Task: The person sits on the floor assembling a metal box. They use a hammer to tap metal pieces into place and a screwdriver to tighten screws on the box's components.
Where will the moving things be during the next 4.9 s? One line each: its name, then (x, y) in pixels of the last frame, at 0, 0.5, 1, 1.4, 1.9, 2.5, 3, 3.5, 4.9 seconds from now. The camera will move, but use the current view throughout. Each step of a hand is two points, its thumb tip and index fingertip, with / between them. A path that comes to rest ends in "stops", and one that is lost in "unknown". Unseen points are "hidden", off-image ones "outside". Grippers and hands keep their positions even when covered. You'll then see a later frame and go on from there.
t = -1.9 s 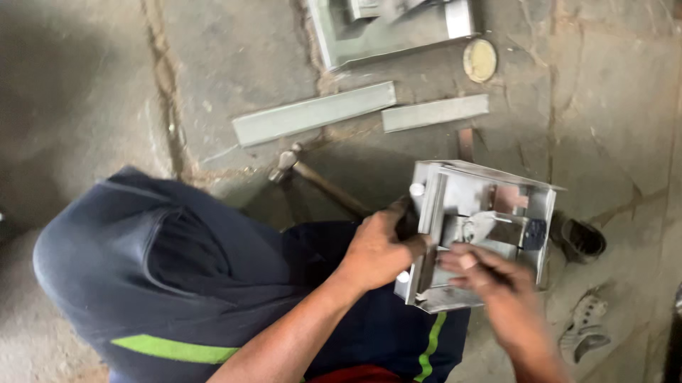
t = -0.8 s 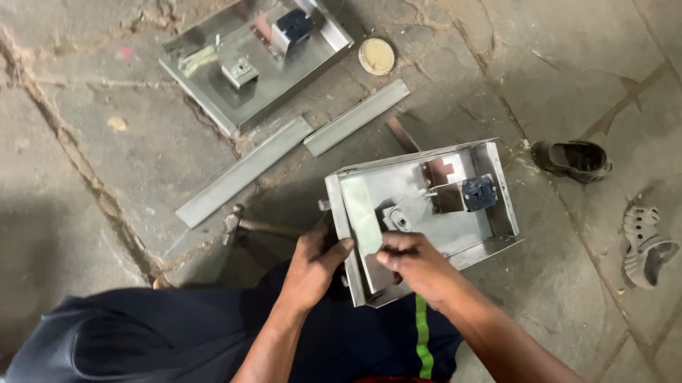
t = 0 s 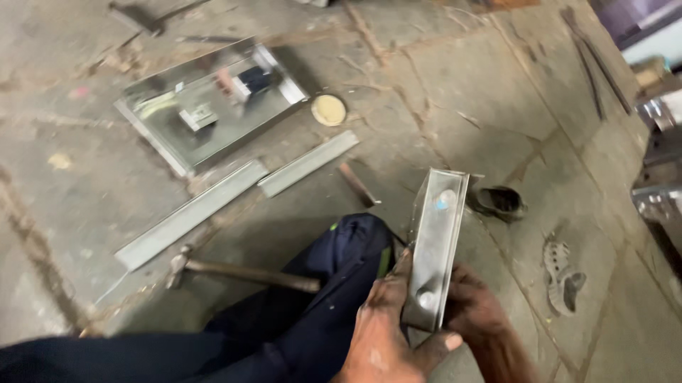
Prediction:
open steel lock box: (437, 250) (413, 302) (420, 292) (419, 283) (421, 280) (423, 280) (424, 269) (423, 276) (404, 272)
steel bolt bar with two pins: (398, 262) (423, 268) (447, 274) (449, 273) (447, 269) (434, 272) (433, 267) (434, 269) (380, 271)
left hand: (454, 339)/(403, 252) (389, 311)/(379, 314) (386, 316)/(369, 322) (428, 318)/(388, 282) (418, 305)/(389, 277) (441, 310)/(412, 274) (441, 261)/(417, 257) (437, 274)/(410, 270) (347, 289)/(344, 281)
right hand: (437, 287)/(421, 269) (440, 321)/(411, 308) (450, 316)/(423, 306) (445, 324)/(421, 302) (432, 317)/(415, 315) (426, 313)/(422, 304) (433, 310)/(425, 307) (433, 310)/(425, 307) (369, 321)/(388, 318)

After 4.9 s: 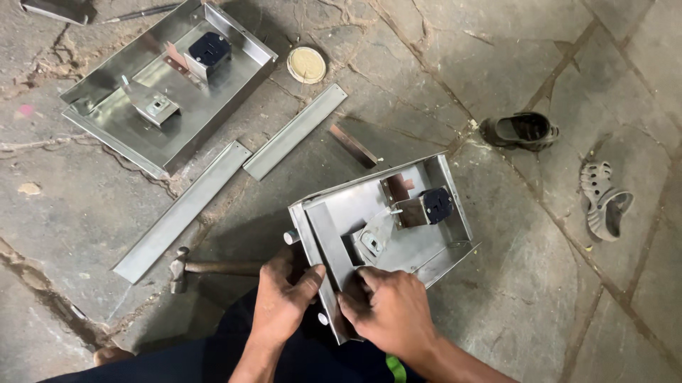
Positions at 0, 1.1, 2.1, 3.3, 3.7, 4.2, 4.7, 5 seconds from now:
open steel lock box: (384, 239) (382, 236) (389, 223) (397, 223) (390, 220) stops
left hand: (320, 269)/(320, 260) (292, 259)/(279, 249) (314, 260)/(305, 268) (320, 258)/(311, 261) (316, 253)/(307, 261) (314, 257)/(315, 258) (313, 260)/(312, 268) (320, 259)/(314, 267)
right hand: (348, 299)/(370, 292) (368, 269)/(366, 261) (347, 211)/(369, 186) (341, 195)/(343, 185) (352, 193)/(354, 189) (362, 267)/(356, 257) (348, 275)/(343, 270) (358, 281)/(358, 281)

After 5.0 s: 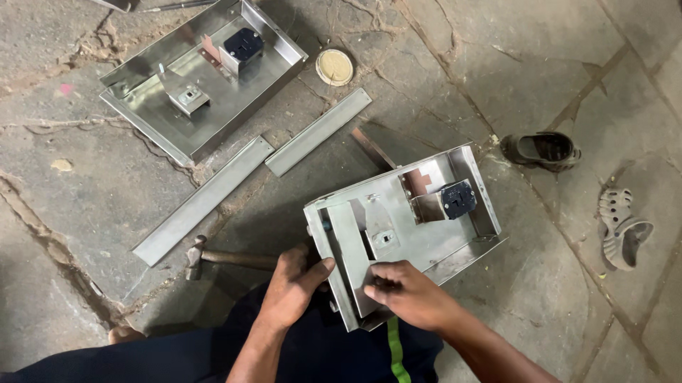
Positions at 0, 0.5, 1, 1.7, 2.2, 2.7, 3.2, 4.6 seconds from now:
open steel lock box: (403, 232) (411, 238) (401, 233) (394, 241) (400, 235) (399, 238) (399, 236) (395, 252)
steel bolt bar with two pins: (353, 257) (357, 258) (354, 251) (375, 249) (383, 246) (400, 225) (405, 224) (365, 221)
left hand: (331, 261)/(324, 268) (339, 257)/(329, 268) (333, 251)/(328, 258) (344, 259)/(335, 252) (348, 258)/(340, 257) (342, 263)/(333, 252) (342, 260)/(332, 249) (381, 266)/(367, 265)
right hand: (366, 287)/(365, 287) (381, 283)/(370, 276) (381, 283)/(379, 291) (405, 272)/(405, 262) (420, 280)/(409, 275) (439, 274)/(427, 265) (441, 273)/(432, 257) (434, 287)/(432, 276)

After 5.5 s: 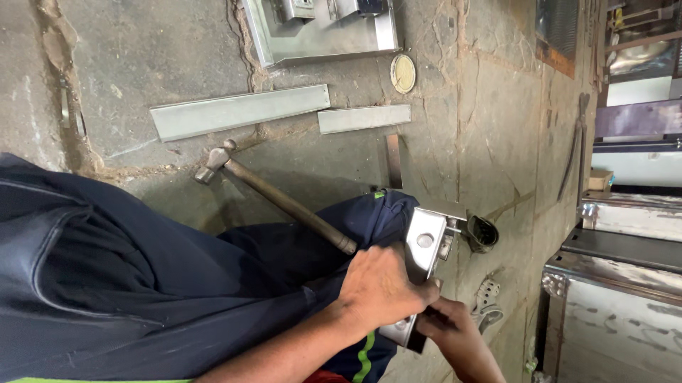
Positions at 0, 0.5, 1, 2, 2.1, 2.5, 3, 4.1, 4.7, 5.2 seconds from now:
open steel lock box: (426, 271) (430, 271) (429, 272) (426, 261) (428, 263) (432, 263) (441, 264) (470, 282) stops
steel bolt bar with two pins: (425, 242) (433, 242) (425, 242) (409, 255) (404, 260) (385, 256) (375, 258) (330, 207) (260, 115) (257, 118)
ball-peen hammer with wooden handle: (277, 197) (277, 197) (277, 197) (277, 197) (277, 197) (277, 197) (277, 197) (277, 197) (275, 194) (557, 150)
left hand: (436, 284)/(399, 276) (442, 286)/(403, 276) (441, 285)/(405, 278) (406, 256)/(380, 251) (405, 251)/(378, 248) (388, 241)/(368, 194) (377, 232)/(363, 205) (381, 213)/(371, 197) (320, 123)/(304, 95) (288, 153)/(263, 104)
right hand: (418, 322)/(413, 305) (423, 323)/(416, 303) (428, 317)/(425, 297) (405, 291)/(396, 286) (405, 291)/(398, 282) (387, 288)/(380, 291) (385, 284)/(386, 277) (345, 227)/(325, 237) (289, 221)/(288, 197) (480, 191)/(473, 120)

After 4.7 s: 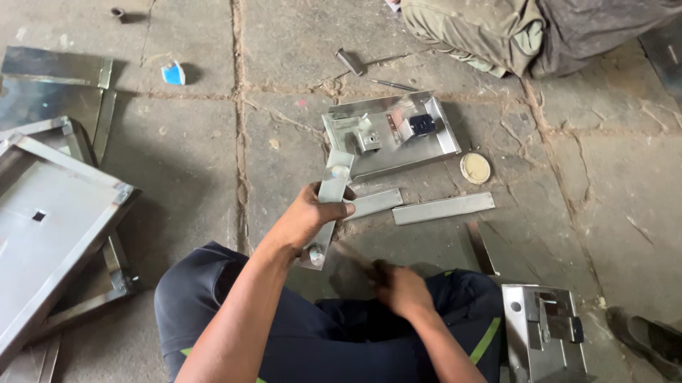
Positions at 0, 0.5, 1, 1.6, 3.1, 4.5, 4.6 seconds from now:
steel bolt bar with two pins: (327, 211) (330, 213) (328, 227) (329, 221) (353, 237) (354, 254) (354, 256)
ball-peen hammer with wooden handle: (362, 266) (477, 188) (417, 231) (503, 150) (343, 318) stops
left hand: (353, 208)/(352, 197) (344, 227)/(336, 207) (346, 237)/(346, 213) (342, 235)/(334, 221) (365, 238)/(356, 228) (376, 247)/(379, 236) (372, 248)/(378, 235)
right hand: (382, 291)/(381, 274) (472, 230)/(466, 185) (454, 240)/(443, 210) (469, 224)/(459, 190) (383, 276)/(376, 265) (396, 253)/(379, 247) (379, 269)/(360, 261)

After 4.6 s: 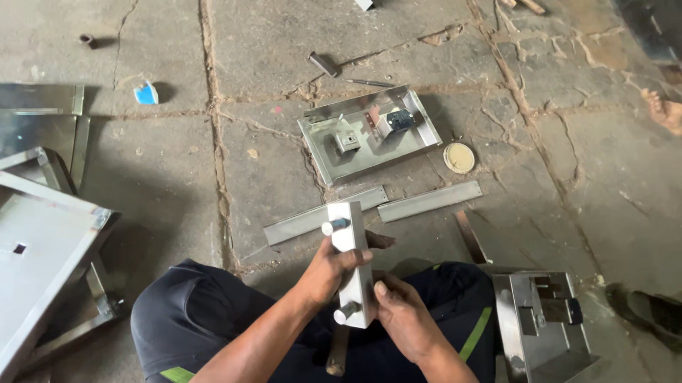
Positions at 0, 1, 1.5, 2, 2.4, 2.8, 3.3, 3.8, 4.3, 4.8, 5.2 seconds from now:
open steel lock box: (541, 322) (541, 322) (541, 322) (541, 322) (550, 315) (531, 312) (485, 291) (472, 297) (469, 295) (457, 291) (471, 291)
steel bolt bar with two pins: (351, 264) (394, 289) (390, 287) (558, 316) (511, 312) (509, 310) (412, 302) (419, 301) (427, 291) (441, 287) (435, 282)
left hand: (367, 255)/(373, 241) (356, 236)/(360, 252) (349, 238)/(359, 244) (432, 307)/(417, 311) (516, 332)/(485, 346) (497, 308)/(489, 308) (397, 299)/(394, 288) (396, 296)/(395, 288) (406, 296)/(398, 284) (415, 294)/(392, 278) (413, 290)/(394, 275)
right hand: (377, 275)/(359, 269) (412, 290)/(377, 296) (422, 305)/(394, 296) (546, 338)/(555, 321) (515, 344)/(522, 323) (502, 339)/(509, 319) (424, 325)/(420, 305) (416, 323)/(448, 331) (420, 329)/(446, 343) (432, 332)/(458, 335) (451, 328)/(459, 312)

